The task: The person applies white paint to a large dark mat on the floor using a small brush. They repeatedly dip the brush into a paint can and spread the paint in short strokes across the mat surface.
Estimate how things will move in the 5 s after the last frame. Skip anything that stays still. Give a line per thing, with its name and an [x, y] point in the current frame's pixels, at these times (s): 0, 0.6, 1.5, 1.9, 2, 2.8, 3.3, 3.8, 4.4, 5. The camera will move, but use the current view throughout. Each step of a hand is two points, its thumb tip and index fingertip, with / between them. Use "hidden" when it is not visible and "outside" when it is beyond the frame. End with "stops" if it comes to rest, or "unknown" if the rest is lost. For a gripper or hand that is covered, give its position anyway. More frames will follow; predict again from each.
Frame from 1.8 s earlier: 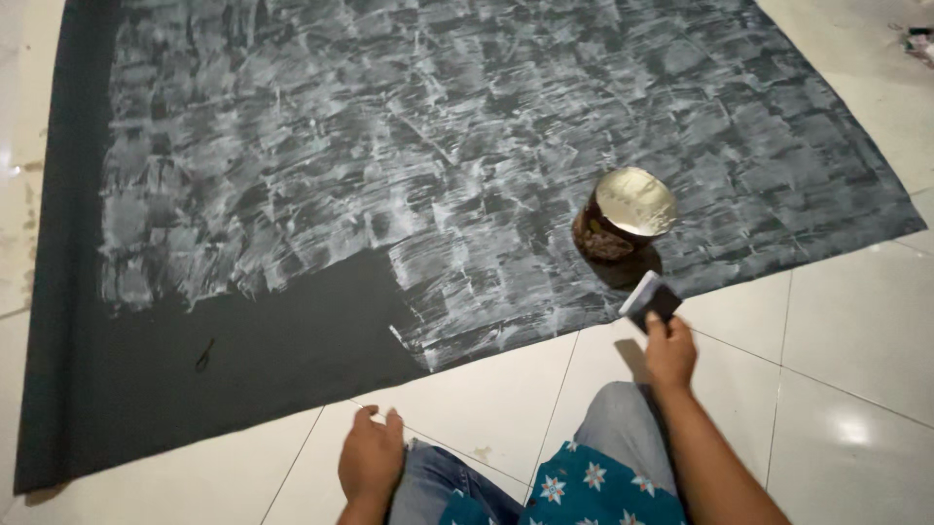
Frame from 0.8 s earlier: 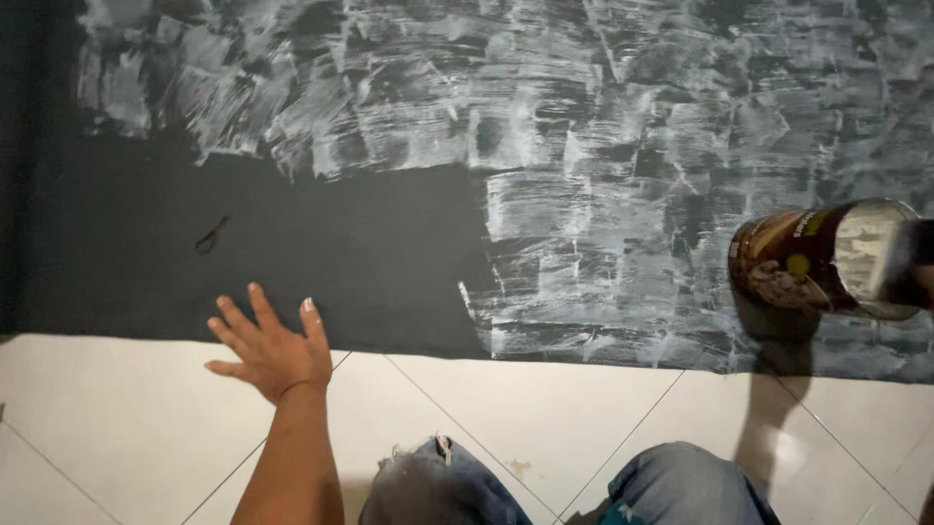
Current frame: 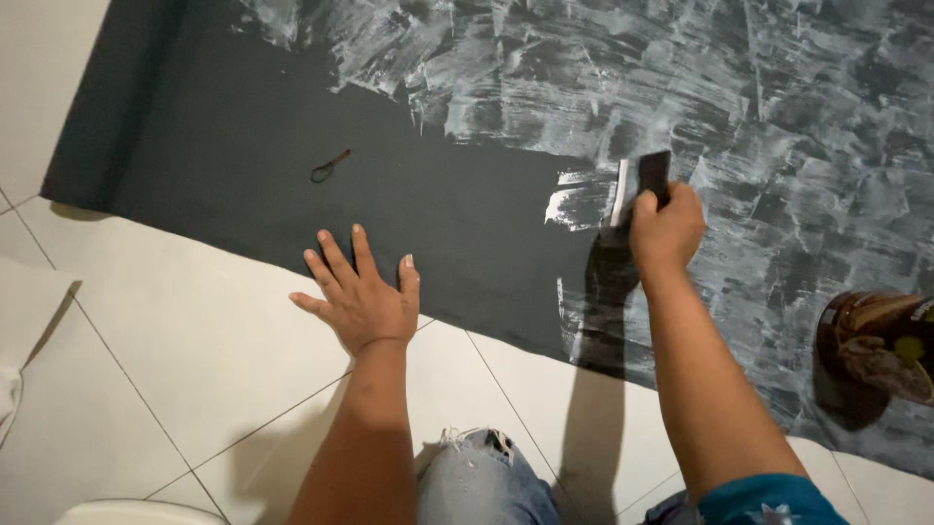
black flat paint scraper: [642, 185] [791, 227] [654, 274] [598, 293] [545, 282] [593, 295] [679, 263] [603, 280] outside [823, 295]
left hand: [407, 259]/[352, 229] [403, 261]/[349, 230] [400, 267]/[345, 233] [405, 265]/[349, 232] [406, 265]/[350, 231] [407, 268]/[351, 233] [405, 266]/[349, 231] [403, 265]/[346, 232] [394, 268]/[334, 235] [393, 265]/[341, 233]
right hand: [636, 190]/[644, 185] [808, 244]/[816, 242] [894, 353]/[924, 349] [627, 305]/[629, 296] [581, 283]/[584, 274] [600, 324]/[603, 312] [670, 274]/[677, 267] [625, 303]/[630, 289] outside [807, 308]/[815, 302]

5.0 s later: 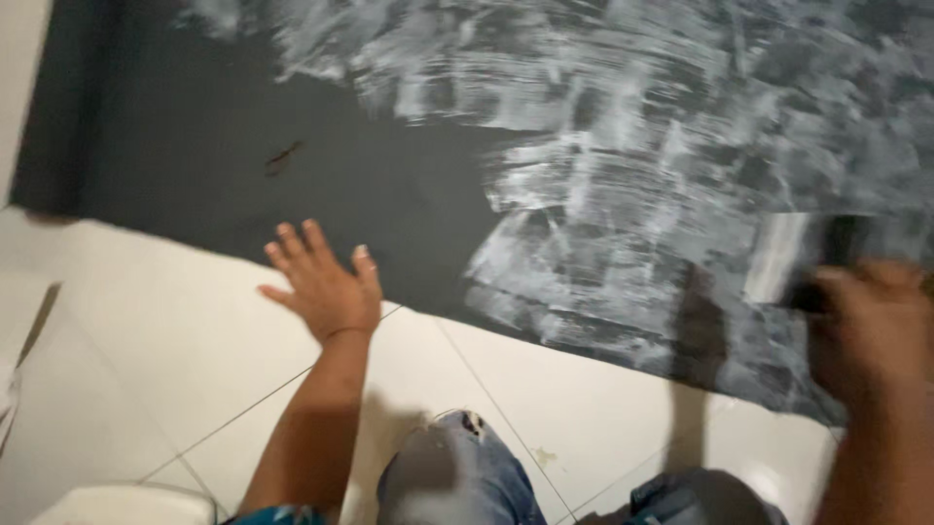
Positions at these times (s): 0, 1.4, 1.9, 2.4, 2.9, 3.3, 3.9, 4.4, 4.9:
black flat paint scraper: [806, 260] [417, 238] [438, 302] outside [821, 261] [688, 218] [399, 153] [376, 303] [444, 265]
left hand: [360, 252]/[305, 223] [367, 250]/[312, 222] [365, 251]/[310, 223] [356, 257]/[298, 230] [359, 254]/[304, 224] [308, 253]/[250, 213] stops
right hand: [787, 274]/[800, 267] [458, 249]/[453, 232] [479, 324]/[471, 315] outside [900, 314]/[911, 308] [698, 237]/[694, 233] [423, 158]/[417, 141] [406, 308]/[389, 298] [460, 303]/[456, 288]

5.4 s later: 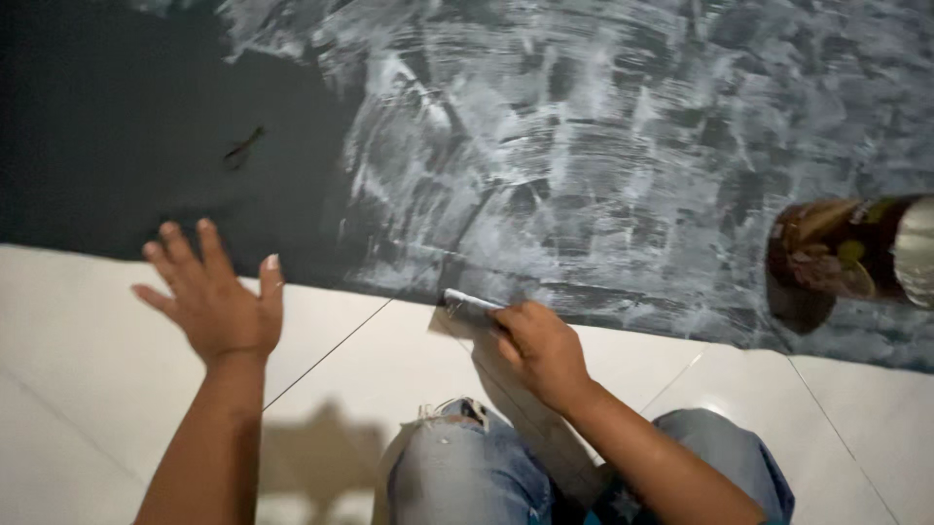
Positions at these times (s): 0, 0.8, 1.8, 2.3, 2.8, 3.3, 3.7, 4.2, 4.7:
black flat paint scraper: [473, 308] [508, 282] [486, 286] [497, 284] [801, 239] [822, 235] [640, 208] [558, 207] [606, 116]
brown tin can of white paint: [857, 251] [857, 251] [857, 251] [857, 251] [857, 251] [865, 235] [691, 165] [606, 144] [589, 141]
thin dark piece of cord: [242, 147] [242, 147] hidden hidden hidden hidden [117, 436] stops
left hand: [272, 260]/[200, 224] [265, 253]/[197, 217] [239, 163]/[226, 169] [192, 342]/[183, 372] [186, 318]/[160, 369] [182, 318]/[144, 392] [174, 317]/[133, 405] stops
right hand: [503, 332]/[501, 311] [517, 300]/[521, 291] [495, 307]/[509, 295] [504, 306]/[520, 289] [788, 266]/[827, 262] [825, 254]/[839, 258] [663, 235]/[677, 219] [585, 228]/[597, 207] [614, 143]/[625, 120]

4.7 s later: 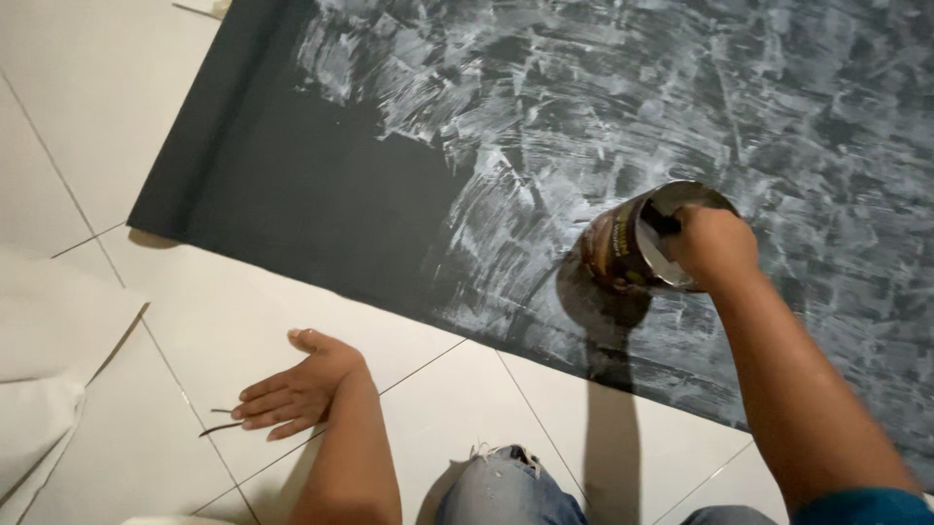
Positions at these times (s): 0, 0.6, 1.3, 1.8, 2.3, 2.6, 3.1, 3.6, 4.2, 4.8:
black flat paint scraper: [661, 220] [639, 192] [433, 224] [403, 316] [509, 331] [763, 239] [755, 227] [391, 188] [359, 236] [426, 303]
right hand: [667, 242]/[677, 225] [654, 209]/[656, 200] [460, 253]/[455, 239] [434, 336]/[418, 320] [520, 344]/[507, 320] [763, 264]/[790, 250] [752, 245]/[761, 241] [411, 183]/[415, 176] [381, 267]/[376, 261] [439, 315]/[427, 292]

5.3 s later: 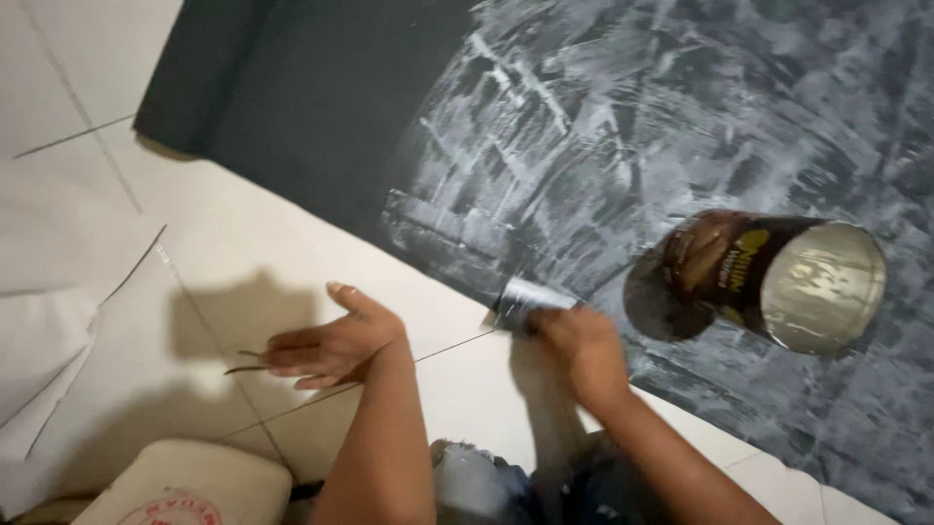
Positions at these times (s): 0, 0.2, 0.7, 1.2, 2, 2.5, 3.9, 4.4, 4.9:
black flat paint scraper: [531, 305] [701, 346] [778, 271] [571, 269] [861, 301] [780, 267] outside outside [476, 133]
thin dark piece of cord: [245, 366] [245, 367] [245, 367] [244, 366] [244, 367] [245, 364] [273, 359] [271, 356] hidden
left hand: [327, 281]/[268, 342] [327, 281]/[268, 345] [328, 283]/[266, 345] [329, 281]/[267, 343] [328, 282]/[268, 343] [327, 282]/[268, 341] [240, 278]/[284, 348] [242, 274]/[281, 347] unknown
right hand: [551, 330]/[535, 312] [680, 341]/[698, 313] [759, 281]/[786, 266] [597, 287]/[598, 271] [814, 324]/[858, 310] [783, 279]/[803, 273] [421, 6]/outside outside [495, 153]/[495, 126]

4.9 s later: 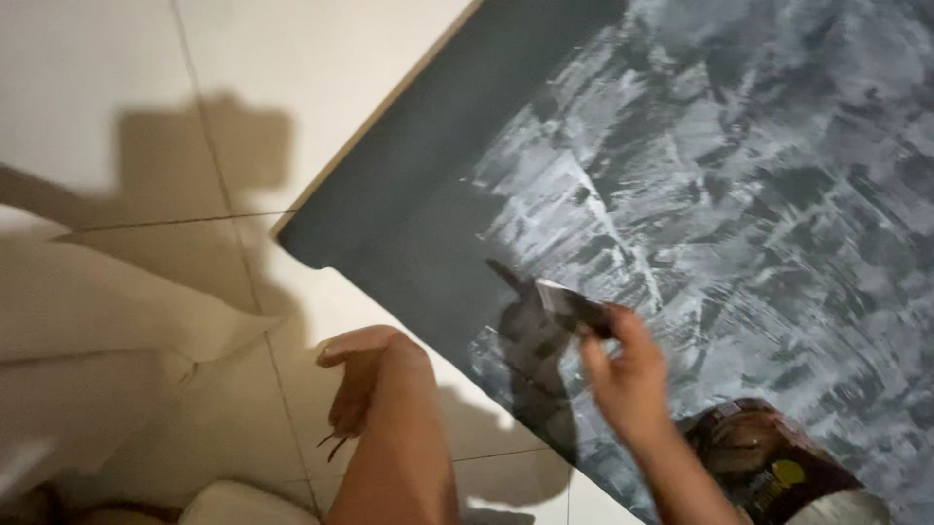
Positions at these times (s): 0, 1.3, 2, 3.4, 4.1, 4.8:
black flat paint scraper: [574, 309] outside [470, 206] [487, 181] outside [792, 435]
thin dark piece of cord: hidden hidden [332, 442] [333, 441] [322, 428] [285, 359]
right hand: [587, 335]/[594, 312] outside [483, 215]/[490, 203] [514, 233]/[506, 202] outside [789, 455]/[805, 433]

